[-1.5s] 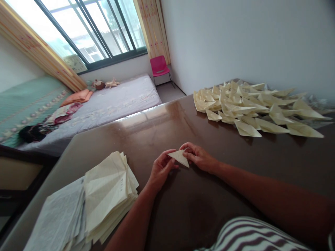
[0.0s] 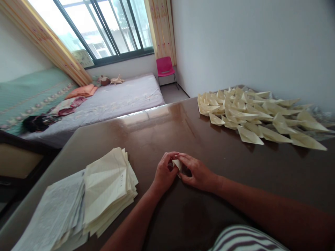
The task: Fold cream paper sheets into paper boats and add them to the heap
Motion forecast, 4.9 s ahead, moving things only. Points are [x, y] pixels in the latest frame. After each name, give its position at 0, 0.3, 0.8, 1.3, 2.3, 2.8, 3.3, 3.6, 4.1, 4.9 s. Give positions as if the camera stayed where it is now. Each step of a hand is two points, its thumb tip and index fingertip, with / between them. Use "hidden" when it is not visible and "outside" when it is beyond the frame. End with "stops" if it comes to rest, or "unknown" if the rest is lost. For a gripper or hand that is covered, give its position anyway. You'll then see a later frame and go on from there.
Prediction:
cream folded paper boat: [177, 165] [181, 165] [181, 167] [182, 167] [182, 167] [184, 168] [182, 167] [178, 160] [178, 161] [182, 160]
left hand: [176, 166]/[179, 155] [179, 169]/[182, 154] [176, 168]/[177, 161] [176, 169]/[180, 169] [184, 171]/[184, 158] [183, 169]/[182, 167] [183, 172]/[181, 173] [179, 166]/[178, 168] [178, 166]/[178, 168] [178, 162]/[179, 163]
right hand: [180, 174]/[174, 158] [185, 171]/[176, 161] [184, 164]/[178, 159] [188, 166]/[185, 167] [184, 168]/[181, 160] [182, 165]/[185, 166] [180, 164]/[184, 165] [181, 165]/[183, 166] [183, 166]/[185, 168] [183, 166]/[187, 167]

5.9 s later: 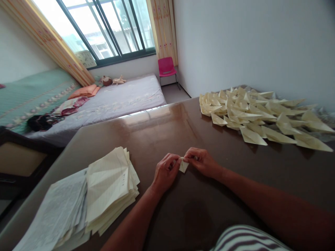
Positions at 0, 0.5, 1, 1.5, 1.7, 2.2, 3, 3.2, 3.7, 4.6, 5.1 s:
cream folded paper boat: [184, 165] [180, 156] [181, 150] [179, 155] [180, 155] [182, 158] [181, 152] [184, 136] [268, 103] hidden hidden
left hand: [181, 161]/[181, 162] [172, 154]/[172, 153] [170, 153]/[170, 154] [179, 161]/[175, 162] [177, 158]/[174, 162] [179, 160]/[177, 163] [177, 158]/[171, 146] [174, 154]/[171, 146] [176, 156]/[176, 152] [156, 182]/[161, 167] [115, 203]/[123, 173]
right hand: [184, 160]/[186, 163] [187, 151]/[188, 152] [192, 145]/[193, 146] [188, 153]/[189, 152] [189, 151]/[190, 151] [183, 163]/[186, 155] [190, 148]/[187, 150] [195, 138]/[191, 133] [274, 103]/[270, 103] [201, 157]/[195, 153] [202, 157]/[196, 153]

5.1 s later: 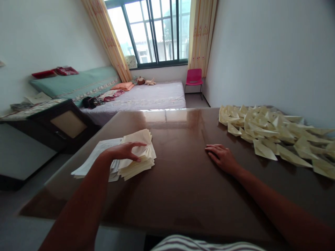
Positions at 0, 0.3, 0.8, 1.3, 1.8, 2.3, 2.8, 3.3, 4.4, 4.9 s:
cream lined paper sheet: [136, 150] [136, 150] [135, 151] [141, 137] [185, 146] stops
left hand: [140, 160]/[146, 145] [138, 160]/[145, 149] [138, 158]/[144, 149] [150, 140]/[153, 138] [191, 164]/[195, 156] [176, 148]/[172, 138] [177, 146]/[179, 145] [179, 150]/[185, 146] [183, 159]/[185, 152] [178, 154]/[181, 150]
right hand: [209, 153]/[205, 150] [209, 153]/[205, 150] [210, 154]/[205, 150] [209, 155]/[204, 145] [198, 154]/[193, 156] [195, 144]/[200, 150] [196, 147]/[192, 145] [196, 147]/[192, 144] [187, 170]/[186, 149] [190, 153]/[190, 146]

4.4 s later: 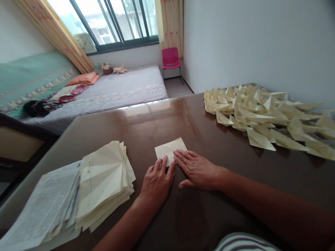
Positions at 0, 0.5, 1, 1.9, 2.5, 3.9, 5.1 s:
cream lined paper sheet: [171, 151] [170, 152] [171, 155] [173, 155] [172, 155] [173, 153] [175, 157]
left hand: [173, 173]/[174, 161] [165, 167]/[168, 161] [167, 166]/[171, 159] [166, 168]/[169, 161] [166, 169]/[169, 163] [170, 172]/[174, 163] [169, 172]/[170, 171]
right hand: [179, 189]/[174, 158] [180, 162]/[179, 152] [181, 166]/[177, 165] [179, 151]/[178, 150] [179, 150]/[177, 142] [171, 196]/[167, 160] [176, 160]/[174, 144]

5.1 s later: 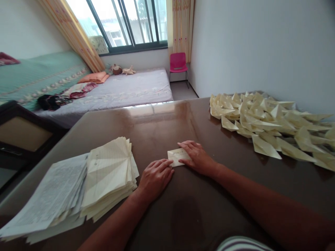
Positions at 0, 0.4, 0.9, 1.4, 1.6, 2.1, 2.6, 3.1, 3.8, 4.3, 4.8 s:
cream lined paper sheet: [178, 157] [179, 154] [174, 152] [176, 158] [176, 157] [173, 156] [173, 155] stops
left hand: [172, 171]/[173, 170] [170, 168]/[169, 151] [169, 167]/[172, 155] [168, 165]/[173, 160] [173, 169]/[175, 165] [173, 171]/[175, 168] [168, 174]/[173, 172] [169, 174]/[174, 167] [171, 174]/[176, 167] [170, 174]/[176, 167] [160, 169]/[170, 158]
right hand: [180, 160]/[178, 144] [183, 153]/[179, 147] [186, 148]/[181, 135] [183, 152]/[180, 145] [183, 157]/[180, 151] [184, 170]/[181, 170] [182, 160]/[183, 157] [182, 160]/[180, 156] [182, 167]/[176, 163] [190, 167]/[187, 167] [186, 159]/[178, 155]

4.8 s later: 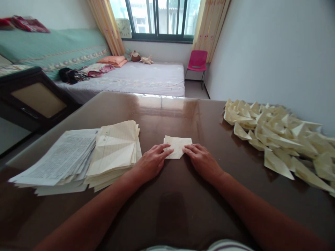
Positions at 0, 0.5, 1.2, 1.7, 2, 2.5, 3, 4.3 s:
cream lined paper sheet: [177, 147] [179, 153] [180, 149] [181, 149] [181, 149] [180, 148] [177, 149] [182, 166]
left hand: [163, 159]/[175, 151] [176, 168]/[181, 164] [178, 154]/[174, 157] [176, 154]/[174, 150] [177, 153]/[176, 151] [178, 162]/[181, 158] [170, 167]/[174, 158] [175, 158]/[182, 154]
right hand: [190, 155]/[182, 150] [188, 156]/[182, 155] [184, 158]/[186, 159] [185, 157]/[188, 158] [185, 157]/[186, 158] [185, 161]/[181, 159] [187, 163]/[182, 159] [189, 162]/[182, 164]

